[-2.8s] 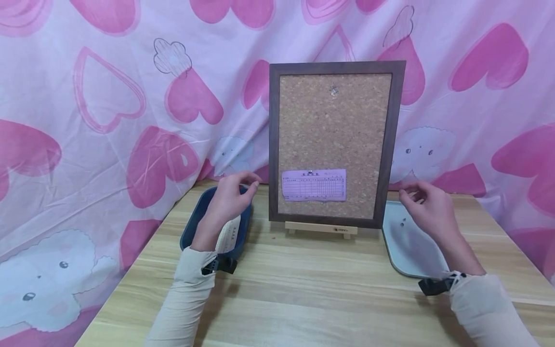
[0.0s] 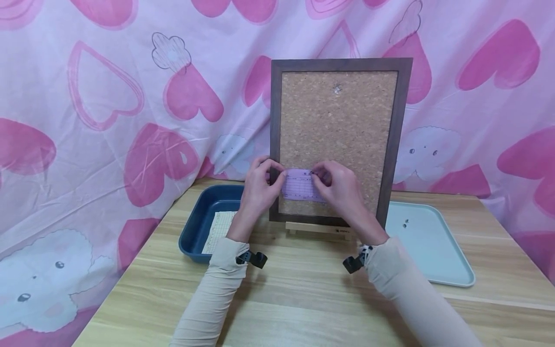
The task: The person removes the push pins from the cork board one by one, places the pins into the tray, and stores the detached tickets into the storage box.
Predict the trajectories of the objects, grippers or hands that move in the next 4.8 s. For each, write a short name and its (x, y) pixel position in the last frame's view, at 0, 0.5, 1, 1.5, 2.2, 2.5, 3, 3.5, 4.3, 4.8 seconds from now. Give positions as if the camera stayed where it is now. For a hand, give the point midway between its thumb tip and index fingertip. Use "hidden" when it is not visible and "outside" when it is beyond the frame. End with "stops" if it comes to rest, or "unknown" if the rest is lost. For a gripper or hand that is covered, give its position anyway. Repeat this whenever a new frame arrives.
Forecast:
purple paper ticket: (310, 186) (310, 186) (309, 187) (309, 186) (304, 186) (304, 186) (295, 189) (292, 190) (272, 197) (255, 195)
small metal push pin: (311, 173) (311, 173) (309, 174) (316, 177) (333, 183) (339, 187) (354, 192) (366, 192) (383, 192) (394, 187)
left hand: (284, 173) (285, 174) (286, 174) (285, 175) (278, 171) (275, 170) (267, 171) (264, 170) (246, 173) (234, 170)
right hand: (315, 175) (314, 175) (313, 178) (318, 181) (336, 186) (344, 189) (360, 194) (373, 195) (390, 194) (402, 188)

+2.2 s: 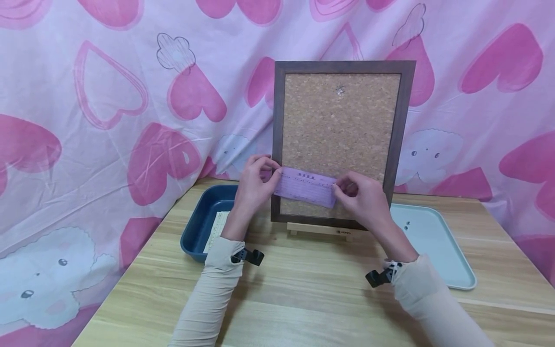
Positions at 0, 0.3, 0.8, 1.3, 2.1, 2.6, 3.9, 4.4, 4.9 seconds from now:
purple paper ticket: (306, 187) (306, 187) (298, 189) (294, 190) (274, 197) (257, 196) (226, 216) (225, 222) (221, 226)
small metal push pin: (335, 184) (341, 188) (356, 193) (368, 194) (385, 193) (396, 189) (404, 204) (406, 208) (410, 209)
left hand: (280, 171) (278, 171) (269, 171) (267, 170) (248, 174) (237, 170) (225, 182) (230, 193) (228, 204)
right hand: (338, 187) (346, 190) (362, 196) (375, 196) (392, 196) (404, 190) (410, 204) (411, 210) (414, 211)

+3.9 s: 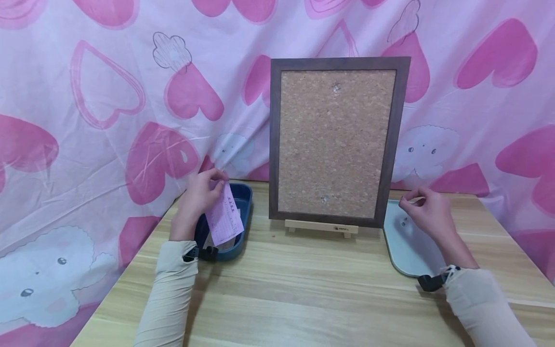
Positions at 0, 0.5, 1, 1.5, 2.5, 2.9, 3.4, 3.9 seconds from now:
purple paper ticket: (224, 214) (223, 220) (219, 225) (218, 225) (222, 227) stops
small metal push pin: (401, 200) (403, 205) (407, 206) (410, 210) (411, 224) stops
left hand: (223, 181) (228, 192) (226, 202) (222, 202) (229, 194) (233, 195) stops
right hand: (407, 201) (408, 206) (412, 208) (414, 213) (416, 224) (416, 227) (419, 229) (422, 229)

